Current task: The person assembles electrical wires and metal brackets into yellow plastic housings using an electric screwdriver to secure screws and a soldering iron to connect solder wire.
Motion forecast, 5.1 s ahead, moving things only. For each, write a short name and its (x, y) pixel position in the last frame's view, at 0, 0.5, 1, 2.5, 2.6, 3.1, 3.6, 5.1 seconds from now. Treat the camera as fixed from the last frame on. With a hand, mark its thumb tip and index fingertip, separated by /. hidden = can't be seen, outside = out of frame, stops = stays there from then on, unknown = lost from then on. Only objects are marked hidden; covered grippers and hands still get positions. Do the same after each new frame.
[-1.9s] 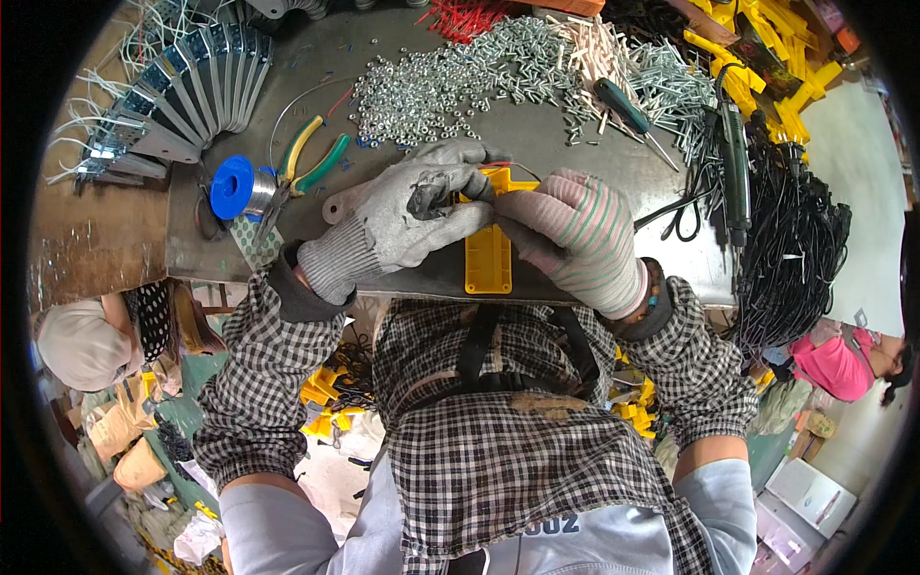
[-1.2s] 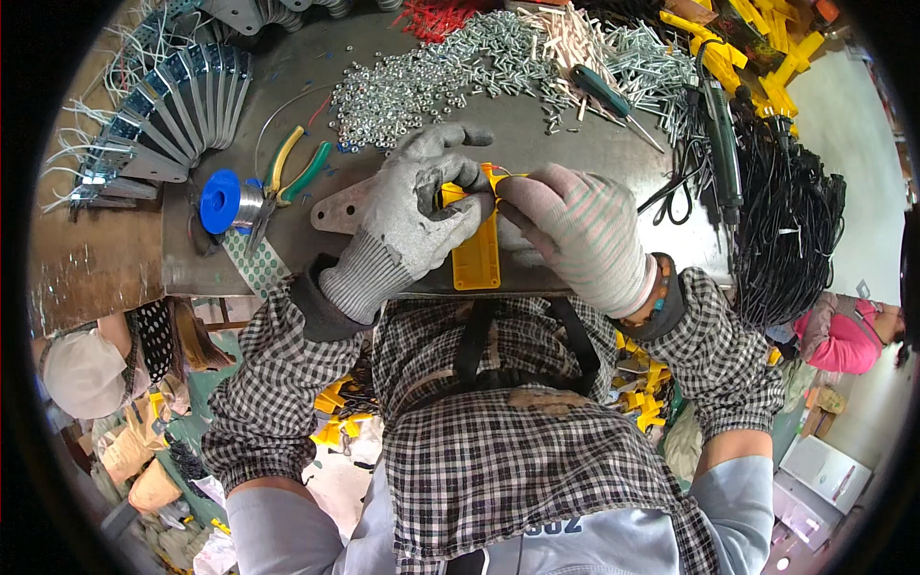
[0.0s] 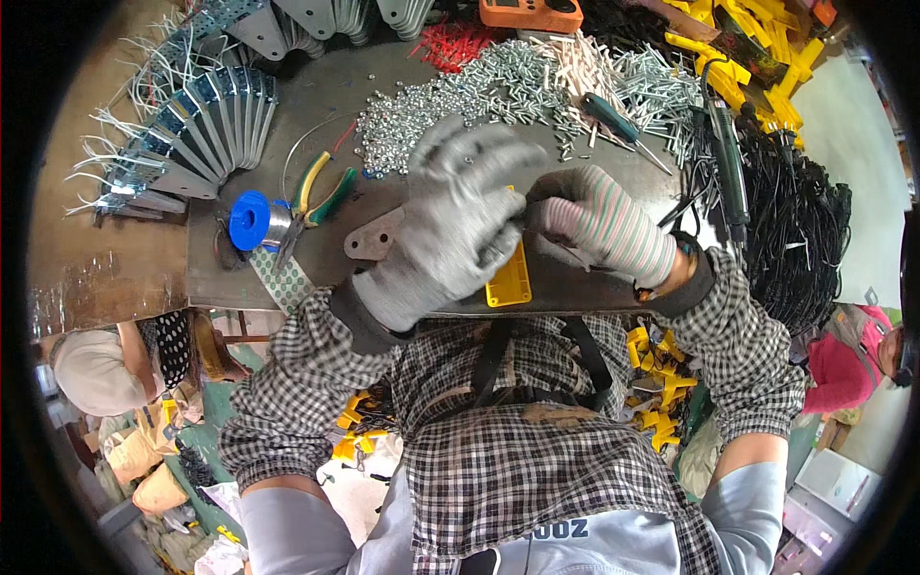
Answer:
black and yellow soldering iron: hidden outside outside (610, 139) (607, 139) (616, 142) (610, 152) outside
black power cord: (673, 213) (652, 235) (632, 257) stops
left hand: (504, 222)/(511, 212) (473, 107)/(474, 92) (482, 177)/(487, 161) (493, 210)/(495, 194) (495, 212)/(497, 195) (497, 234)/(504, 217) (501, 248)/(504, 228) (517, 262)/(502, 222)
right hand: (529, 221)/(528, 216) (541, 182)/(546, 161) outside (640, 84)/(614, 98) (638, 84)/(613, 98) (646, 88)/(623, 103) (639, 94)/(614, 110) (609, 148)/(609, 141)

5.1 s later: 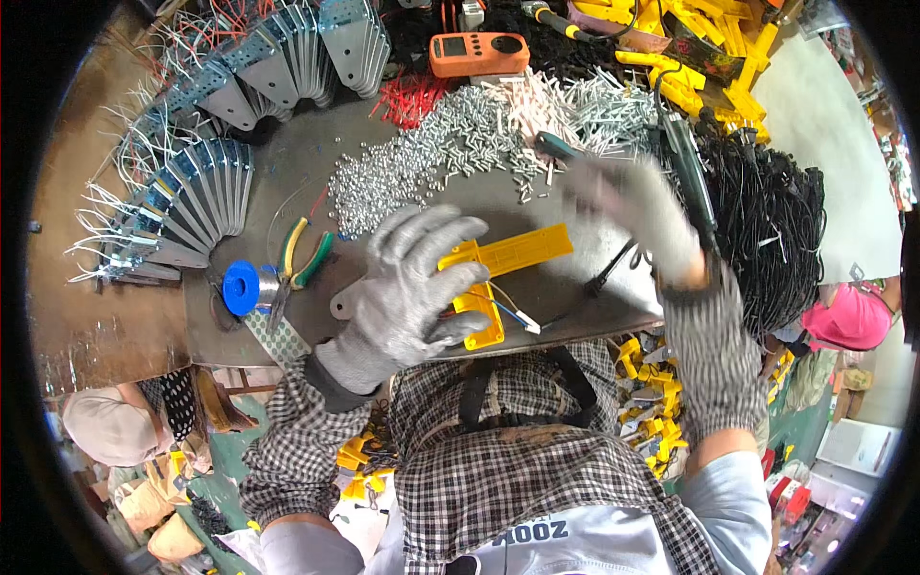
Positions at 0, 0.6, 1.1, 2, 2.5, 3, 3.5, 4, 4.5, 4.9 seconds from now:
yellow plastic housing with metal heating plate: (466, 269) (505, 278) (483, 290) (486, 286) (485, 288) (485, 288) (485, 292) (483, 292) (464, 288) (464, 288)
teal-handled screwdriver: (565, 152) (565, 152) (565, 152) (565, 152) (565, 152) (577, 154) (583, 244) (556, 243) (569, 212) (578, 191)
black power cord: (609, 267) (613, 264) (577, 283) (575, 284) (576, 283) (615, 298) stops
left hand: (488, 311)/(472, 274) (527, 292)/(533, 273) (499, 287)/(487, 255) (485, 291)/(488, 270) (479, 275)/(482, 271) (479, 276)/(492, 258) (481, 284)/(482, 249) (484, 288)/(477, 248) (586, 267)/(599, 241) (464, 287)/(469, 254)
right hand: (570, 188)/(572, 179) (608, 285)/(609, 275) (543, 290)/(542, 278) (535, 286)/(534, 274) (544, 308)/(533, 295) (562, 138)/(569, 115) (627, 190)/(554, 209) (595, 197)/(531, 211) (500, 234)/(474, 235) (571, 125)/(543, 171)

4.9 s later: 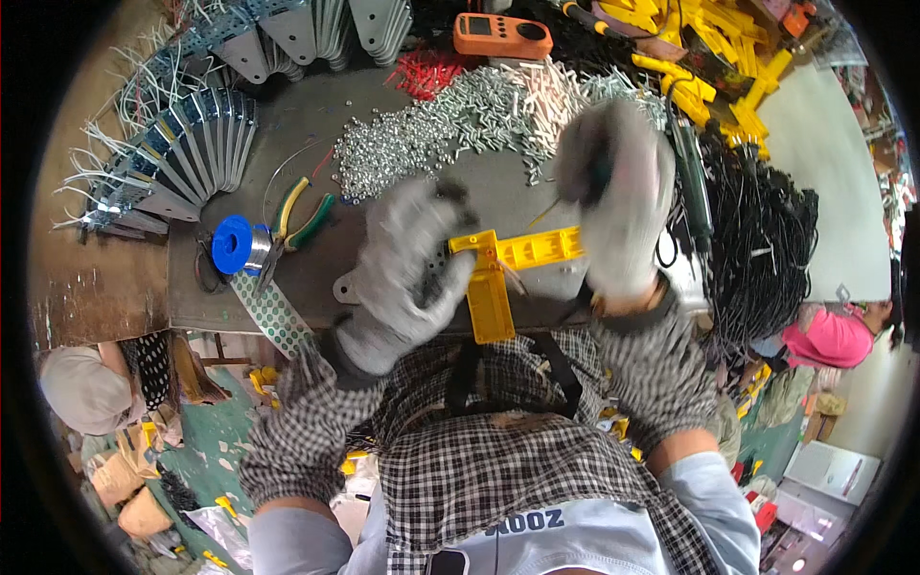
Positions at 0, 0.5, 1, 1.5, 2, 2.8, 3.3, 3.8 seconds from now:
yellow plastic housing cover: hidden hidden hidden hidden hidden hidden (684, 90) (695, 150)
teal-handled screwdriver: (598, 170) (589, 121) stops
black power cord: (613, 286) (610, 287) (601, 247) (586, 242) (637, 249) (624, 245) stops
left hand: (472, 257)/(482, 222) (470, 272)/(487, 250) (471, 273)/(478, 243) (476, 282)/(487, 256) (497, 291)/(516, 238) (496, 357)/(484, 306) (490, 350)/(473, 306) (496, 359)/(473, 306)
right hand: (601, 104)/(565, 146) (617, 290)/(610, 272) (607, 254)/(593, 227) (594, 252)/(582, 235) (520, 262)/(516, 241) (506, 275)/(493, 258) (704, 102)/(717, 96) (708, 162)/(713, 117)

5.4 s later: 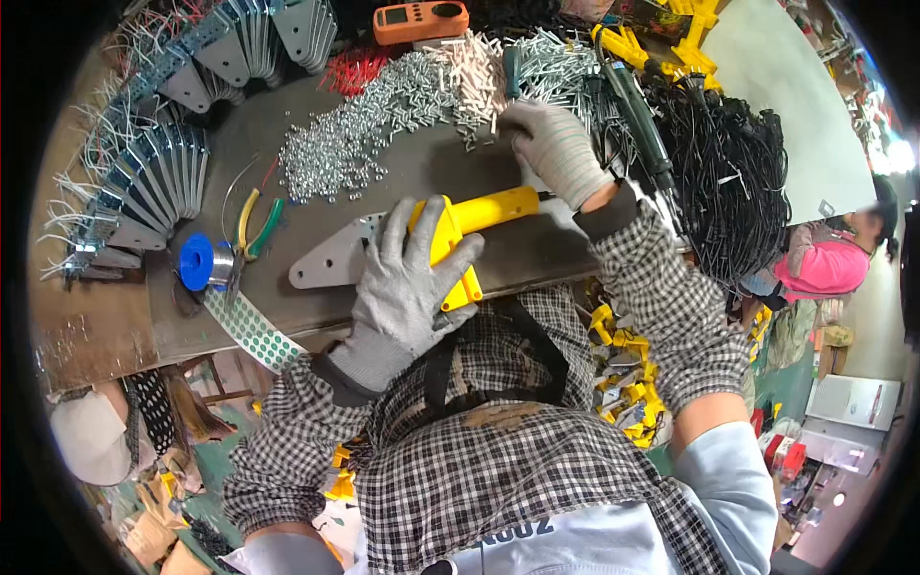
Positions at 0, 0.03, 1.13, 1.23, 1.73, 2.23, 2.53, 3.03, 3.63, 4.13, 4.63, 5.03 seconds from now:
left hand: (466, 310)/(475, 240) (470, 311)/(477, 238) (434, 298)/(437, 282) (440, 304)/(443, 288) (452, 306)/(442, 285) (453, 300)/(440, 274) (405, 211)/(402, 190) (396, 132)/(392, 133) (506, 172)/(510, 162) (521, 185)/(506, 184) (534, 122)/(526, 120) (489, 117)/(489, 104)
right hand: (505, 135)/(505, 126) (504, 137)/(504, 129) (494, 305)/(477, 280) (499, 304)/(477, 282) (444, 198)/(400, 183) (460, 194)/(402, 177) (491, 135)/(484, 128) (537, 157)/(533, 143) (531, 210)/(538, 198) (528, 212)/(536, 200) (578, 101)/(573, 99) (580, 133)/(576, 116)

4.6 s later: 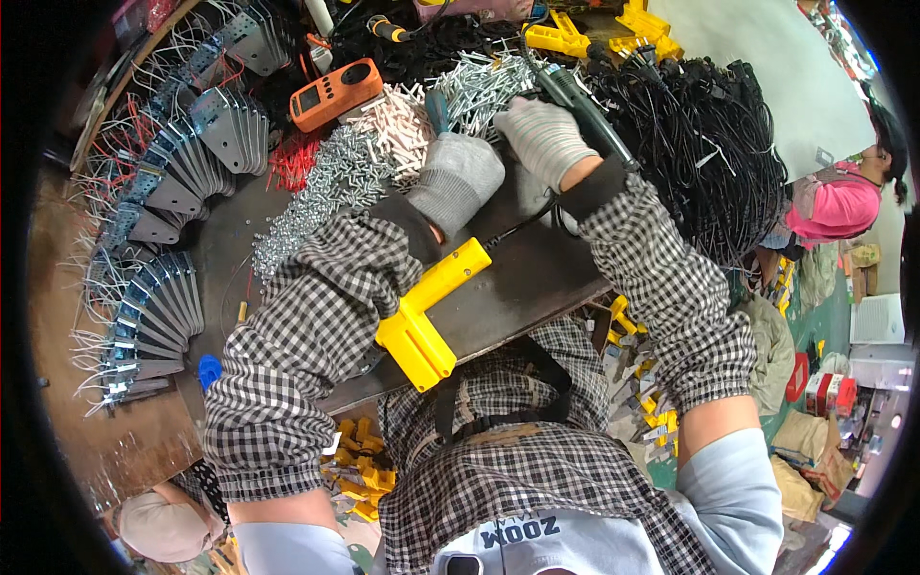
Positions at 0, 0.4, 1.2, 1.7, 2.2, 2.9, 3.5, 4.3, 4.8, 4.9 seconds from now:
yellow plastic housing with metal heating plate: (397, 325) (397, 325) (397, 325) (397, 325) (396, 319) (411, 304) (412, 306) (417, 298) stops
yellow plastic housing cover: (417, 310) (417, 310) (417, 310) (417, 310) (417, 314) (435, 294) stops
dark green electric screwdriver: (586, 115) (586, 115) (586, 115) (586, 115) (586, 115) (651, 91) (510, 123) (558, 220) (546, 220) (539, 201)
long silver screw: hidden (427, 206) (394, 261) hidden hidden hidden hidden hidden hidden hidden
left hand: (475, 165)/(467, 165) (423, 183)/(420, 168) (398, 265)/(397, 247) (418, 269)/(429, 246) (421, 307)/(429, 281) (473, 276)/(463, 239) (484, 267)/(460, 246) (483, 274)/(467, 248) (482, 278)/(466, 251) (480, 281)/(467, 252)
right hand: (514, 128)/(509, 125) (526, 160)/(516, 143) (469, 300)/(459, 283) (455, 296)/(446, 280) (444, 299)/(441, 295) (621, 96)/(620, 71) (445, 227)/(427, 170) (474, 287)/(468, 231) (502, 308)/(470, 226) (467, 282)/(463, 206)

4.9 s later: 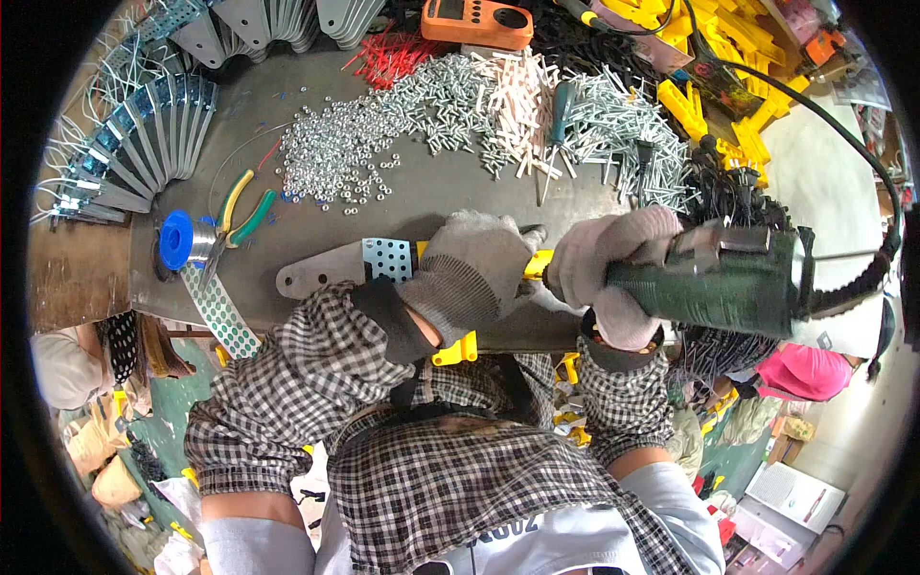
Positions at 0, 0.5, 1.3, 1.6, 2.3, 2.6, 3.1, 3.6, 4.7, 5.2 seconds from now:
yellow plastic housing with metal heating plate: (446, 264) (461, 240) (469, 239) (475, 233) (480, 232) (482, 247) (493, 273) (468, 256) (449, 256) (448, 254)
yellow plastic housing cover: (466, 276) (488, 250) (497, 250) (504, 246) (511, 243) (505, 239) (510, 268) (494, 254) (474, 258) (473, 257)
dark green electric screwdriver: (690, 280) (689, 486) (591, 511) (520, 509) (462, 469) (610, 490) (507, 161) (502, 149) (625, 210) (621, 211)
left hand: (514, 284)/(514, 250) (518, 249)/(512, 219) (522, 248)/(513, 220) (530, 246)/(523, 222) (531, 248)/(517, 231) (565, 302)/(557, 254) (548, 326)/(553, 291) (527, 335)/(554, 285) (423, 290)/(416, 222) (380, 193)/(386, 185)
right hand: (586, 311)/(607, 232) (626, 473)/(650, 432) (554, 440)/(574, 346) (529, 493)/(481, 437) (471, 444)/(466, 394) (679, 504)/(762, 348) (435, 156)/(494, 124) (473, 227)/(474, 86) (673, 170)/(655, 174) (667, 170)/(648, 171)

